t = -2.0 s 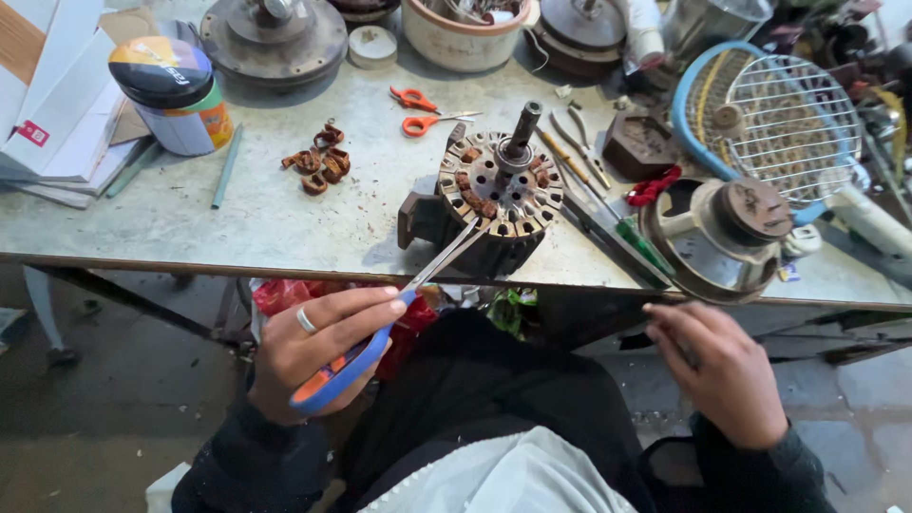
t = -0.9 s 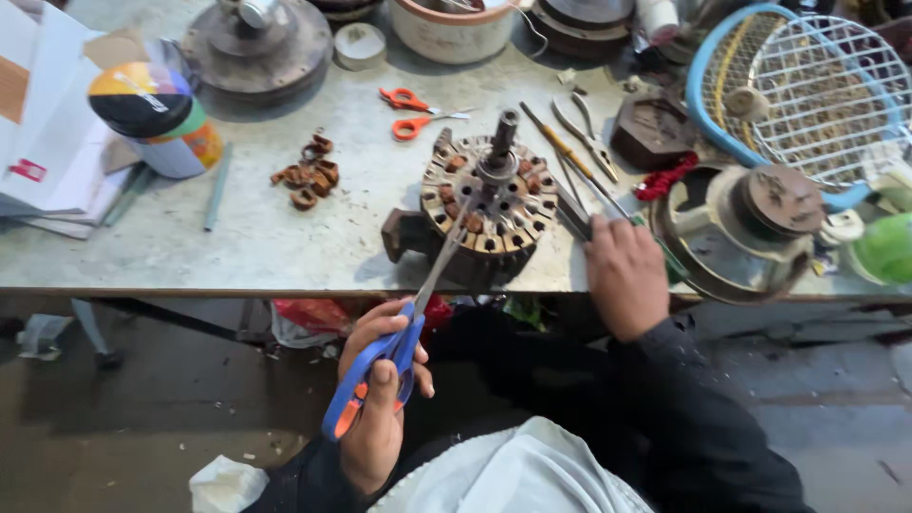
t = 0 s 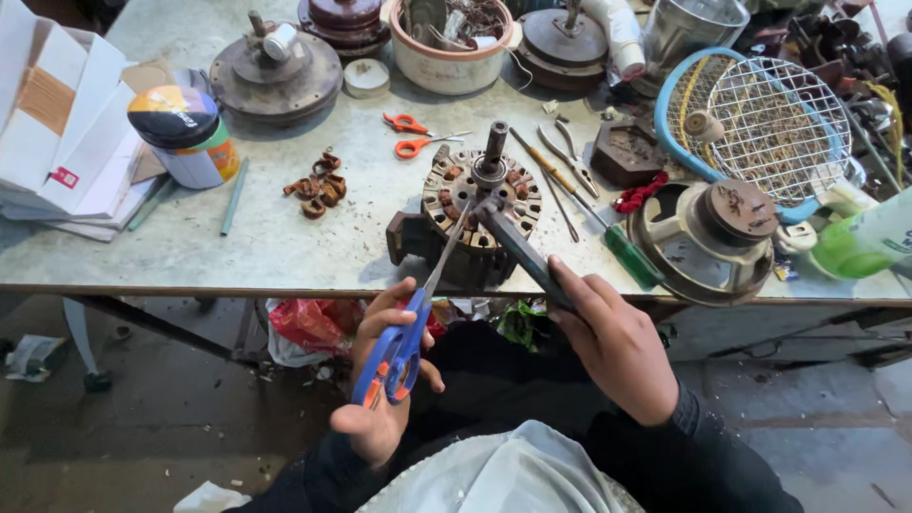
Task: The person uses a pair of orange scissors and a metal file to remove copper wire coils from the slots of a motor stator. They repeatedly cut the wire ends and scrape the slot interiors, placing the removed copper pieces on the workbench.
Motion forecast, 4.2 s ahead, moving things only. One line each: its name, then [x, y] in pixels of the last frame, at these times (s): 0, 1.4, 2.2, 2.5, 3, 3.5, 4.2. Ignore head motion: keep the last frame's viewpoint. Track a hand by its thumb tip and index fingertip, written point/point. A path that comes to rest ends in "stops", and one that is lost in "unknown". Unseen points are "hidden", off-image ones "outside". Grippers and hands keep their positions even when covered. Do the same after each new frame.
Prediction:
flat steel chisel (file): [530, 261] [589, 202] [553, 226] [510, 257] [517, 248] [551, 209] [510, 245]
left hand: [329, 416]/[409, 312] [388, 383]/[412, 313] [386, 384]/[401, 304] [399, 387]/[408, 308] [417, 391]/[424, 315] [397, 392]/[406, 311] [408, 399]/[418, 312]
right hand: [557, 318]/[558, 257] [600, 296]/[594, 229] [591, 289]/[574, 231] [562, 300]/[531, 249] [572, 305]/[550, 245] [593, 295]/[566, 228] [555, 301]/[523, 245]

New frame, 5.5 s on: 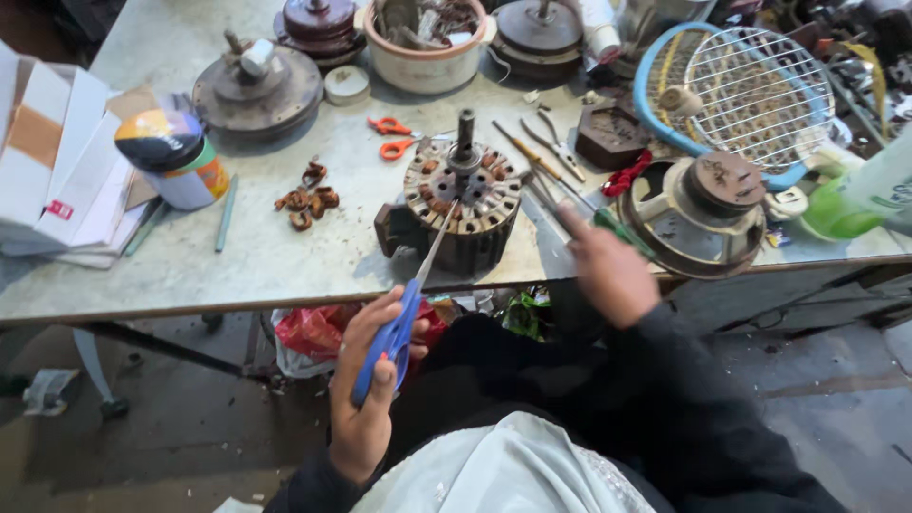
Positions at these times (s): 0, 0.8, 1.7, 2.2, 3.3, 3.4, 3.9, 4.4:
large blue-handled scissors: [406, 306] [365, 303] [334, 305] [465, 390] [551, 394] stops
flat steel chisel (file): [559, 214] [551, 233] stops
left hand: [385, 363]/[396, 306] [356, 320]/[327, 285] [303, 363]/[299, 304] [387, 444]/[415, 383] [514, 429]/[532, 394] [513, 420]/[529, 394] [510, 403]/[512, 428] [516, 406]/[523, 428]
right hand: [571, 246]/[561, 206] [706, 285]/[727, 243] outside [630, 435]/[626, 377] [558, 421]/[547, 374] [549, 423]/[536, 379] [540, 427]/[529, 368] [542, 428]/[529, 371]

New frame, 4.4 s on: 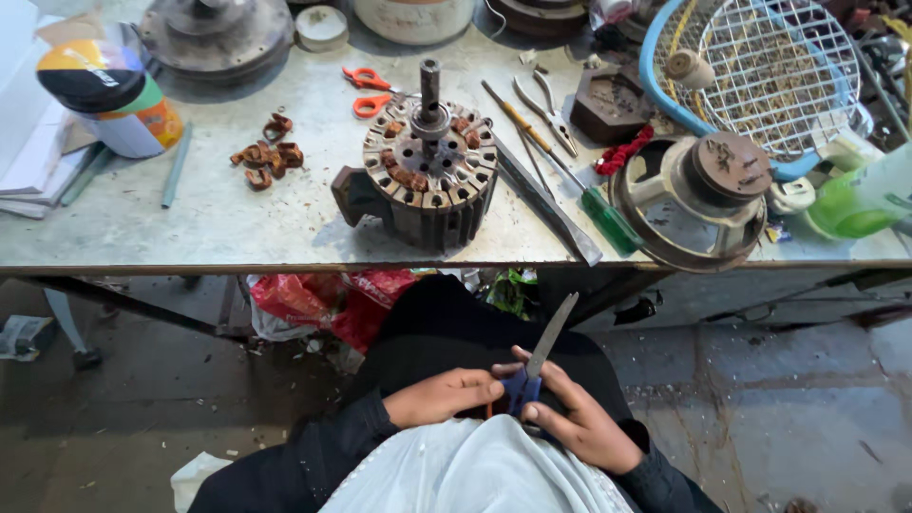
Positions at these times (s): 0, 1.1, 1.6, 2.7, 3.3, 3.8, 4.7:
large blue-handled scissors: [530, 373] [561, 368] [561, 377] [497, 403] [548, 358] [594, 198] [555, 165]
small orange-handled scissors: [375, 93] [375, 93] [375, 93] [375, 93] [375, 93] [371, 101] [305, 3]
left hand: [499, 387]/[504, 409] [432, 315]/[448, 301] [413, 198]/[417, 160] [392, 174]/[385, 131] [366, 97]/[366, 76] [370, 105]/[366, 89] outside
right hand: [524, 411]/[514, 353] [563, 381]/[545, 345] [558, 389]/[540, 353] [518, 437]/[496, 395] [547, 406]/[539, 367] [617, 227]/[625, 198] [566, 258]/[576, 223]

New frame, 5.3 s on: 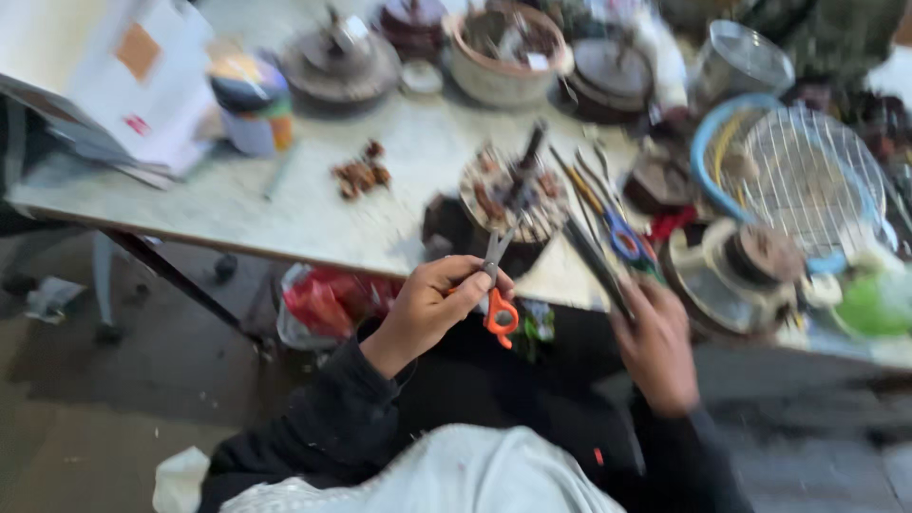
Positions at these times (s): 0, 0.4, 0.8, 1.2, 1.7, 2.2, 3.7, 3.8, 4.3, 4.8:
large blue-handled scissors: [616, 225] [616, 225] [616, 225] [616, 225] [618, 219] [607, 219] [593, 229] stops
flat steel chisel (file): [601, 271] [594, 268] [584, 260] [591, 262] [597, 273] stops
small orange-handled scissors: [493, 292] [508, 356] [519, 354] [522, 364] [519, 351] [506, 340] [493, 331] [490, 323] [526, 338] [545, 366]
left hand: [484, 286]/[501, 287] [511, 359]/[521, 355] [520, 362]/[533, 357] [523, 374]/[538, 368] [514, 370]/[520, 357] [499, 356]/[499, 342] [463, 315]/[509, 321] [467, 321]/[511, 310] [512, 393]/[531, 309] [532, 367]/[542, 315]
right hand: [611, 311]/[621, 280] [611, 318]/[601, 286] [611, 316]/[597, 281] [607, 288]/[615, 264] [618, 240]/[636, 229] [621, 241]/[630, 226] [571, 338]/[573, 316] [563, 347]/[574, 318] [531, 392]/[524, 343] [566, 376]/[537, 357]

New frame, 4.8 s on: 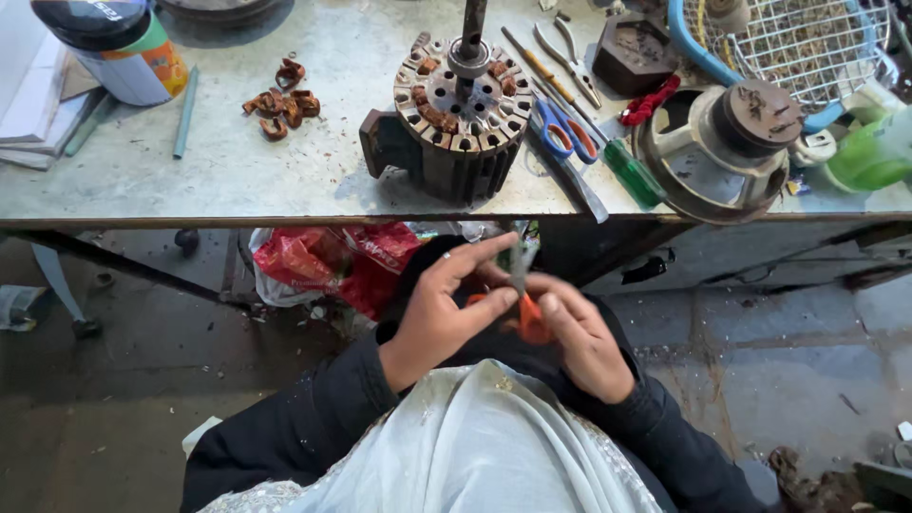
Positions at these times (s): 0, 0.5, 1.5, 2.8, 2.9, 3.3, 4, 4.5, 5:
small orange-handled scissors: [520, 296] [513, 312] [538, 257] [562, 217] [563, 222] [552, 225] [540, 228] [541, 223] [547, 211]
motor stator with shaft and copper coils: [460, 111] [460, 111] [474, 124] [488, 135] stops
left hand: [509, 296]/[511, 237] [526, 294]/[531, 262] [456, 164]/[426, 61] [486, 182]/[421, 94] [486, 182]/[422, 94] [486, 185]/[419, 96] [480, 181]/[431, 100] [496, 16]/[537, 82] [496, 11]/[530, 75]
right hand: [547, 297]/[514, 281] [516, 331]/[532, 268] [572, 263]/[505, 271] [543, 247]/[572, 212] [542, 255]/[572, 211] [534, 254]/[561, 218] [535, 265]/[563, 223] [539, 254]/[555, 215] [533, 241]/[559, 201]

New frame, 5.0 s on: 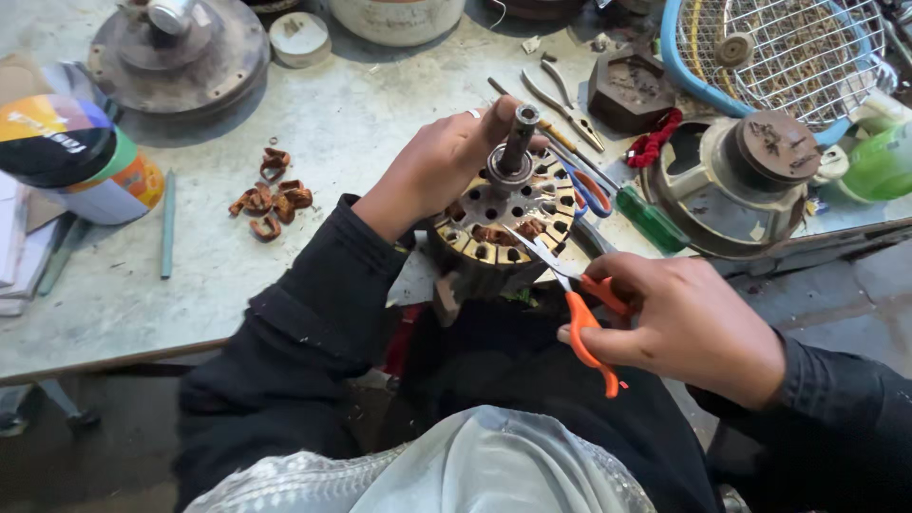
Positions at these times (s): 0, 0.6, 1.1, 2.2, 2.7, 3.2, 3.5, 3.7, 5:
small orange-handled scissors: [579, 296] [598, 294] [605, 276] [605, 286] [604, 283] [605, 285] [601, 294] [580, 313] [582, 314]
left hand: [504, 108]/[534, 146] [497, 108]/[497, 157] [499, 121]/[519, 142] [502, 125]/[522, 131] [520, 151]/[522, 149] [530, 155]/[525, 139] [530, 156]/[524, 146] [524, 164]/[522, 155] [516, 166]/[520, 152]
right hand: [571, 335]/[588, 281] [603, 333]/[586, 309] [630, 304]/[599, 305] [608, 319]/[595, 317] [597, 320]/[586, 300] [602, 322]/[591, 306] [593, 331]/[582, 318] [572, 357]/[575, 339] [572, 354]/[564, 327]

